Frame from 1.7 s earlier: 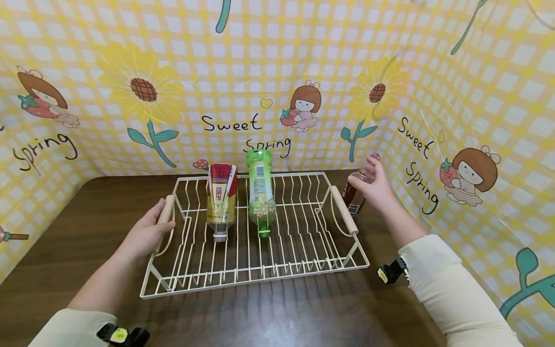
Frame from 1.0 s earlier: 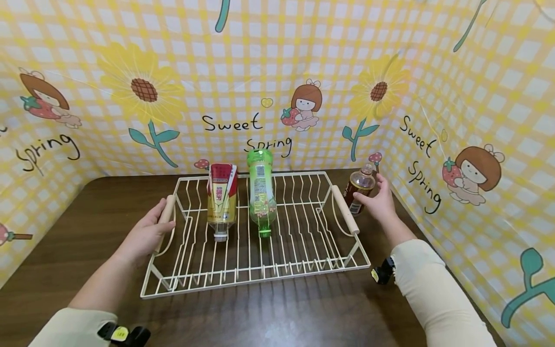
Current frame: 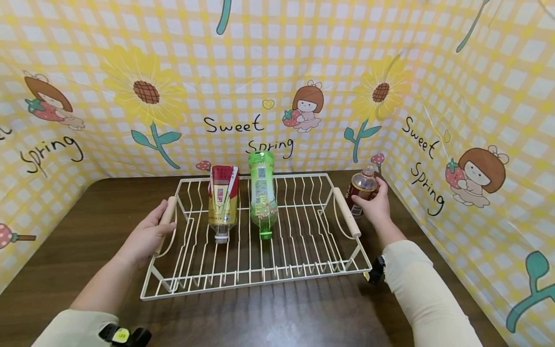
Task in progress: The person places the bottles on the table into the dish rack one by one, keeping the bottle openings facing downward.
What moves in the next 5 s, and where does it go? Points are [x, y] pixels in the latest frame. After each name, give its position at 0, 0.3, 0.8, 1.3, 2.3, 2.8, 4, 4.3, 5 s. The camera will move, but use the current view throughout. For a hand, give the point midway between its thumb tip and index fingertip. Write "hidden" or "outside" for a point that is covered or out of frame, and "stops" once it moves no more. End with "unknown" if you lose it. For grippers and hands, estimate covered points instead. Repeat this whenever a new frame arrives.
brown-labeled plastic bottle: [362, 192] [364, 191] [366, 190] [363, 183] [345, 170] [320, 182] [276, 212] [271, 216] [266, 222]
right hand: [355, 185] [357, 186] [359, 182] [356, 170] [334, 157] [308, 167] [265, 207] [259, 214] [253, 220]

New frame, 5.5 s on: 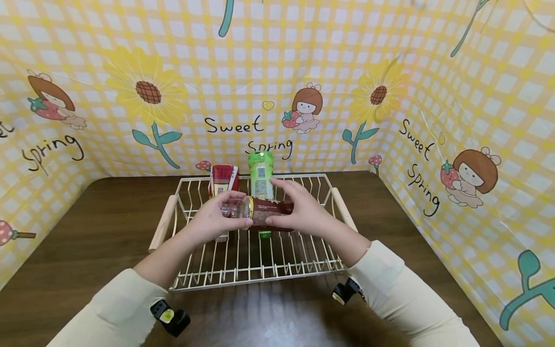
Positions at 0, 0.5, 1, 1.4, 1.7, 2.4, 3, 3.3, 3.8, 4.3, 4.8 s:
brown-labeled plastic bottle: [260, 212] [253, 193] [246, 180] [253, 185] [255, 185] [258, 184] [268, 184] [287, 181] [307, 182] [311, 190] [305, 195]
left hand: [241, 208] [228, 192] [221, 185] [233, 191] [237, 195] [241, 198] [231, 195] [199, 194] [165, 202] stops
right hand: [259, 199] [272, 186] [271, 187] [270, 181] [267, 179] [263, 177] [272, 173] [288, 169] [306, 169] [307, 178] [300, 183]

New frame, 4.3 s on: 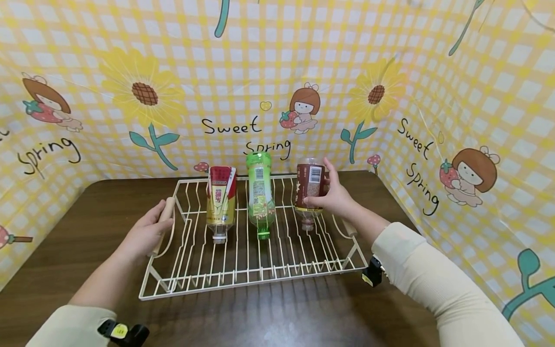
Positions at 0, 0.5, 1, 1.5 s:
brown-labeled plastic bottle: [310, 191] [303, 196] stops
right hand: [305, 178] [298, 184] stops

